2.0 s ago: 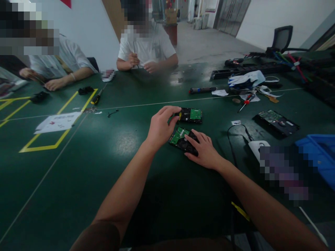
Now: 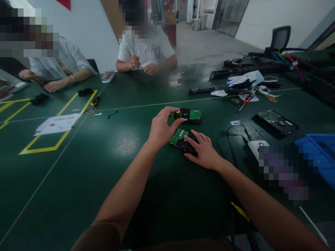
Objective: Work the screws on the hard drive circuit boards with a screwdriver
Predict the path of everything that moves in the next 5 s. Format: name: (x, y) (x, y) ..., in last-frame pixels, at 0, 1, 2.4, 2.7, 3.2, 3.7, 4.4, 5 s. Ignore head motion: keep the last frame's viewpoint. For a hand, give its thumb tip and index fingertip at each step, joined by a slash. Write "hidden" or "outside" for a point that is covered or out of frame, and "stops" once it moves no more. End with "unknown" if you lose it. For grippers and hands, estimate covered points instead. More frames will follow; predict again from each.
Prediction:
left hand: (181, 119)/(179, 110) (179, 117)/(181, 111) (175, 115)/(181, 109) (175, 115)/(181, 109) (177, 116)/(179, 111) (176, 116)/(178, 108) (178, 117)/(177, 110) (175, 116)/(180, 109)

